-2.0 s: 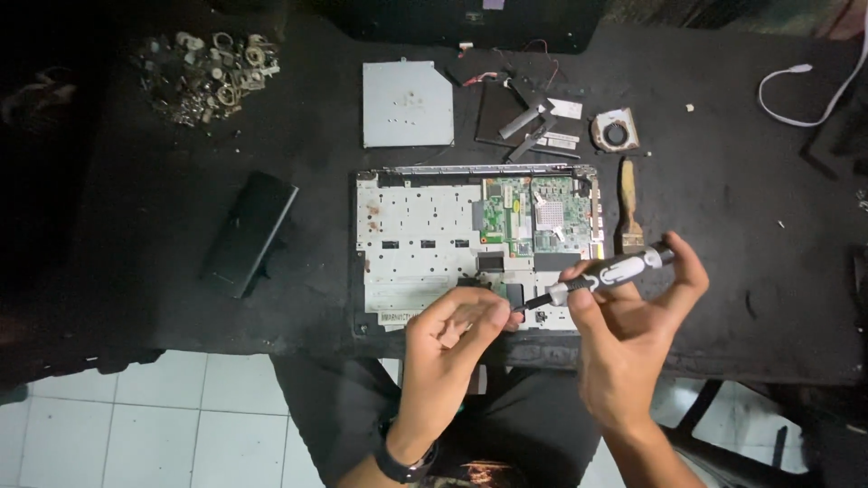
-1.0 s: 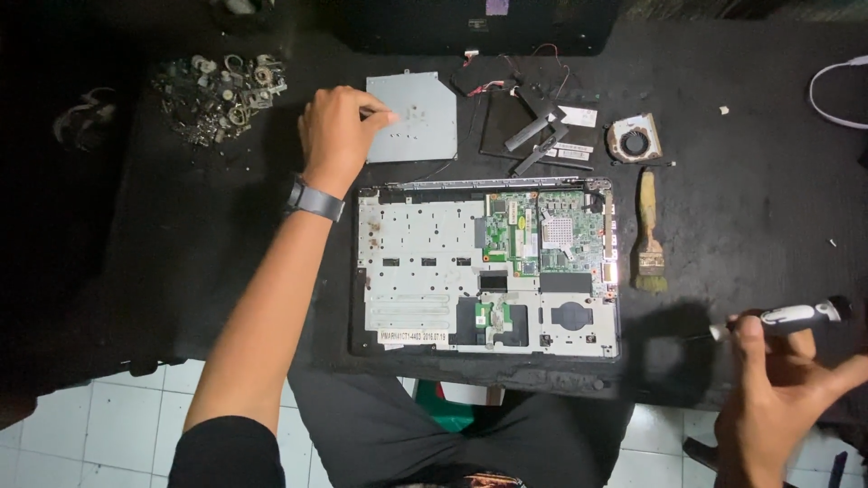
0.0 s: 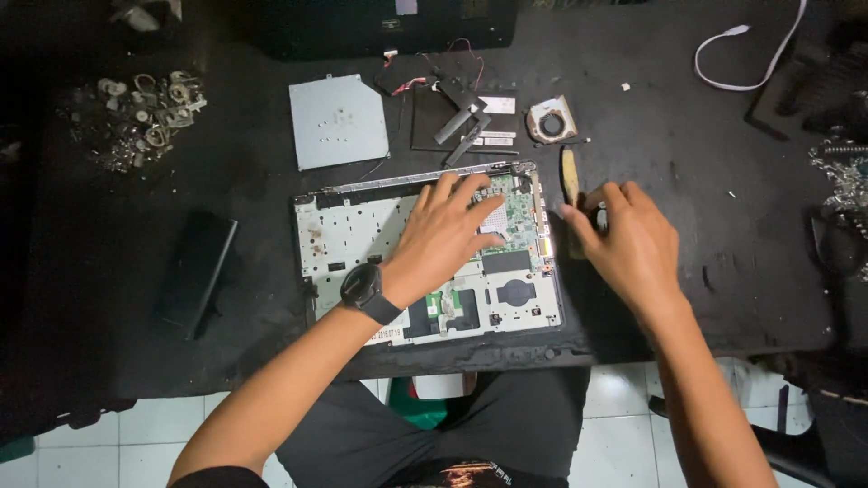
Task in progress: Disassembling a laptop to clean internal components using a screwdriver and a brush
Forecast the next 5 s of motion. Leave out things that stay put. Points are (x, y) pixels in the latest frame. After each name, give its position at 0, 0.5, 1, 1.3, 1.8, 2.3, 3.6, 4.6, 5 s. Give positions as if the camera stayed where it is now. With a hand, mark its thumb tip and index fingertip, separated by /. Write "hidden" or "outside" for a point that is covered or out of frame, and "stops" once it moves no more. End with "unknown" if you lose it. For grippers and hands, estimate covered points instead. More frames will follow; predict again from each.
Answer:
black and silver screwdriver: (605, 237) (593, 241) (582, 245) stops
wooden-handled paintbrush: (574, 201) (581, 196) (625, 228) (500, 319) (453, 326) (455, 330) (464, 336) (481, 328) (487, 336)
small square metal heatsink: (494, 217) (493, 207) (398, 313) (384, 317) (397, 310) (388, 320) (414, 322) (422, 330) (410, 352)
left hand: (494, 240)/(500, 205) (496, 228)/(500, 189) (386, 329)/(401, 309) (366, 341)/(386, 303) (379, 337)/(392, 302) (366, 346)/(394, 320) (403, 355)/(393, 344) (401, 352)/(406, 325) (387, 352)/(402, 340)
right hand: (566, 216)/(591, 213) (575, 199)/(585, 204) (635, 229)/(616, 223) (488, 325)/(486, 315) (428, 328)/(426, 317) (427, 334)/(420, 325) (435, 343)/(437, 327) (452, 332)/(451, 317) (471, 344)/(469, 333)

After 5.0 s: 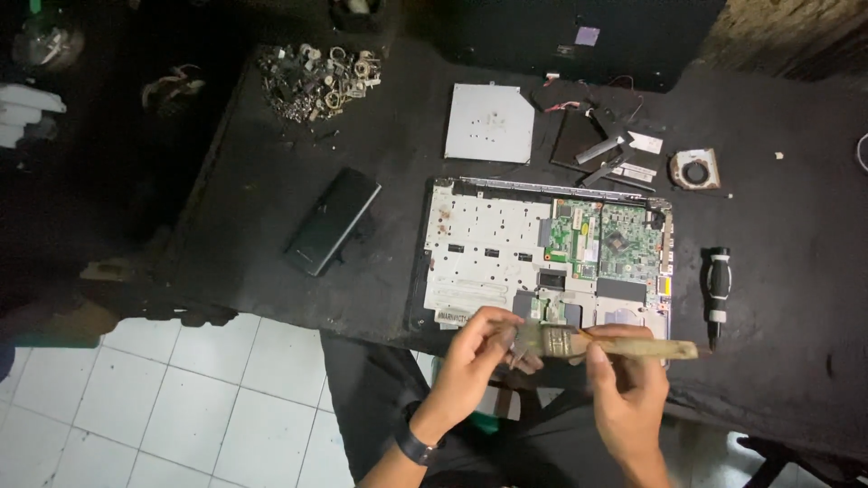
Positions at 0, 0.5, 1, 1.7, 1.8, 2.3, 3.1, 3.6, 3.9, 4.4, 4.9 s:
wooden-handled paintbrush: (608, 346) (600, 366) (603, 363) (634, 349) (650, 345) (626, 341) (641, 343) (614, 358) (624, 364) (620, 373) (605, 396)
small square metal heatsink: (519, 342) (531, 334) (530, 340) (527, 337) (522, 327) (523, 337) (524, 335) (521, 323) (521, 321) (517, 324) (503, 351)
left hand: (510, 331)/(523, 325) (509, 329)/(543, 345) (514, 341)/(542, 329) (505, 339)/(534, 325) (506, 332)/(530, 314) (528, 348)/(527, 336) (521, 344)/(497, 351) (511, 328)/(499, 342) (511, 332)/(511, 335) (506, 328)/(524, 316) (524, 350)/(514, 343)
right hand: (597, 347)/(591, 338) (574, 371)/(584, 347) (575, 362)/(581, 341) (604, 341)/(619, 324) (616, 340)/(628, 324) (596, 336)/(608, 318) (621, 341)/(625, 330) (589, 358)/(582, 359) (598, 360)/(598, 349) (592, 369)/(594, 355) (570, 390)/(571, 366)

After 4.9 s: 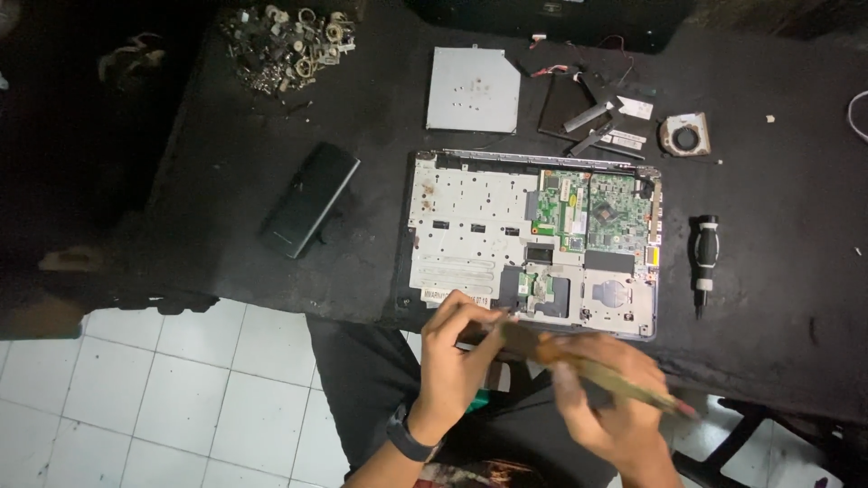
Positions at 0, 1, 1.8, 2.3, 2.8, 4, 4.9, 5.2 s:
wooden-handled paintbrush: (594, 371) (651, 334) (592, 343) (604, 338) (607, 345) (644, 349) (622, 367) (650, 364)
small square metal heatsink: (491, 329) (512, 330) (514, 315) (518, 319) (510, 310) (538, 338) (521, 343) (526, 345)
left hand: (512, 328)/(501, 320) (497, 323)/(518, 313) (504, 325)/(540, 313) (519, 335)/(539, 310) (508, 332)/(524, 306) (522, 350)/(529, 335) (532, 353)/(529, 335) (533, 354)/(537, 332)
right hand: (559, 367)/(560, 343) (628, 331)/(627, 321) (563, 337)/(573, 320) (573, 332)/(579, 320) (583, 338)/(591, 329) (621, 333)/(628, 334) (601, 346)/(610, 349) (630, 342)/(639, 348)

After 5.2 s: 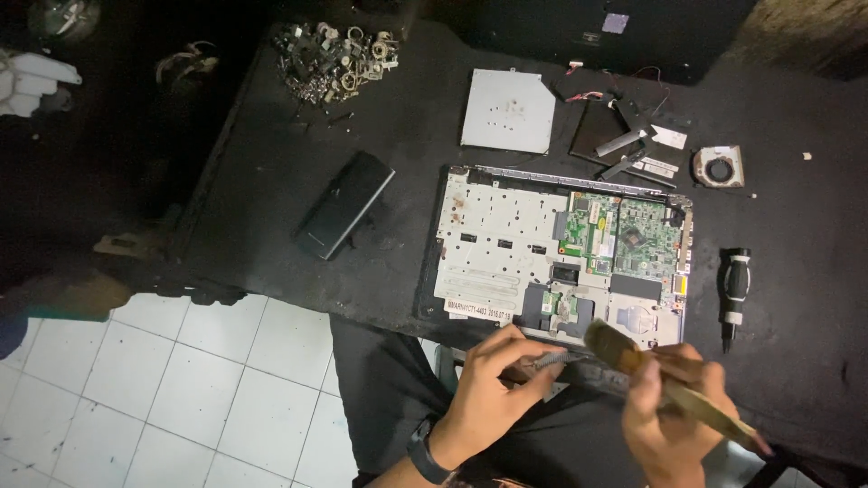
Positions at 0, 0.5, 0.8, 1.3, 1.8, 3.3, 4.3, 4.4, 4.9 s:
wooden-handled paintbrush: (674, 390) (638, 425) (640, 422) (648, 420) (635, 402) (618, 389) (650, 388) stops
small square metal heatsink: (549, 361) (537, 362) (538, 371) (550, 366) (547, 352) (544, 338) (548, 347) stops
left hand: (556, 370)/(561, 349) (552, 369)/(546, 367) (556, 375)/(545, 369) (548, 372)/(552, 367) (553, 364)/(544, 374) (532, 341)/(563, 331) (537, 353)/(541, 343) (538, 353)/(537, 345) (530, 347)/(531, 346)
right hand: (654, 366)/(664, 373) (614, 390)/(603, 388) (610, 399)/(606, 404) (634, 392)/(638, 405) (608, 360)/(623, 385) (594, 369)/(600, 367) (625, 367)/(634, 368) (631, 368)/(636, 368) (628, 372)/(632, 378)

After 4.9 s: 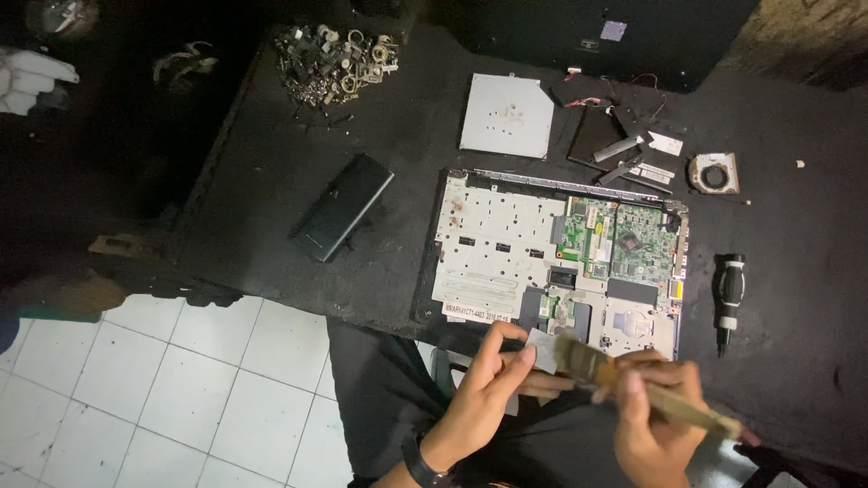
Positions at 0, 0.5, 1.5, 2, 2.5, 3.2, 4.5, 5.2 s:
wooden-handled paintbrush: (651, 393) (635, 393) (643, 395) (651, 395) (654, 417) (689, 379) (789, 345) (789, 345)
small square metal heatsink: (544, 350) (537, 365) (546, 360) (547, 359) (542, 350) (548, 382) (459, 138) (435, 150)
left hand: (530, 351)/(531, 350) (523, 351)/(562, 349) (546, 367)/(568, 363) (547, 364)/(562, 370) (535, 350)/(567, 351) (536, 375)/(574, 386) (456, 143)/(448, 145) (438, 152)/(429, 139)
right hand: (627, 377)/(631, 383) (617, 379)/(622, 388) (622, 377)/(626, 387) (633, 380)/(634, 383) (632, 396)/(636, 404) (671, 366)/(675, 370) (653, 439)/(655, 445) (593, 432)/(593, 435)

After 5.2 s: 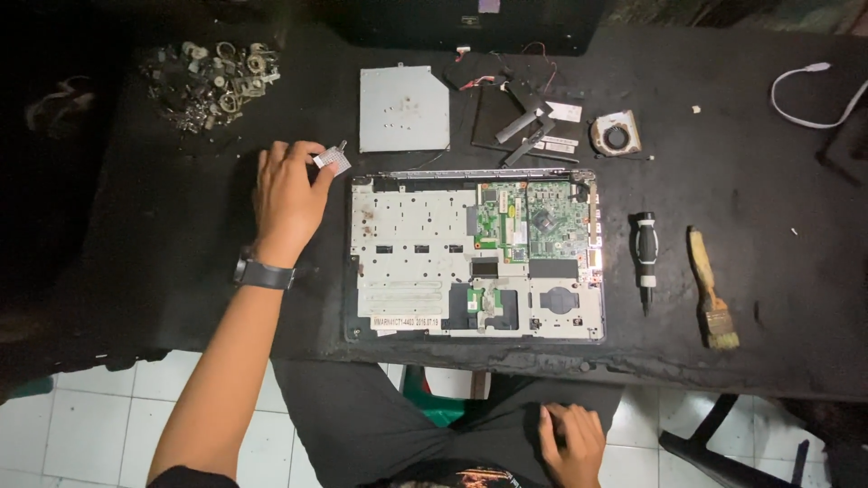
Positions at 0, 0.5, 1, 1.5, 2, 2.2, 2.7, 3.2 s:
wooden-handled paintbrush: (711, 289) (711, 289) (711, 289) (674, 268) (534, 178) (518, 193) (516, 172) (527, 170)
left hand: (331, 164)/(320, 151) (314, 350)/(312, 350) (313, 432)/(295, 427) stops
right hand: (545, 411)/(546, 413) (580, 413)/(582, 411) (697, 273)/(729, 276) (659, 276)/(651, 264) (521, 180)/(521, 187) (512, 185)/(506, 193) (499, 184)/(497, 177) (513, 177)/(508, 189)

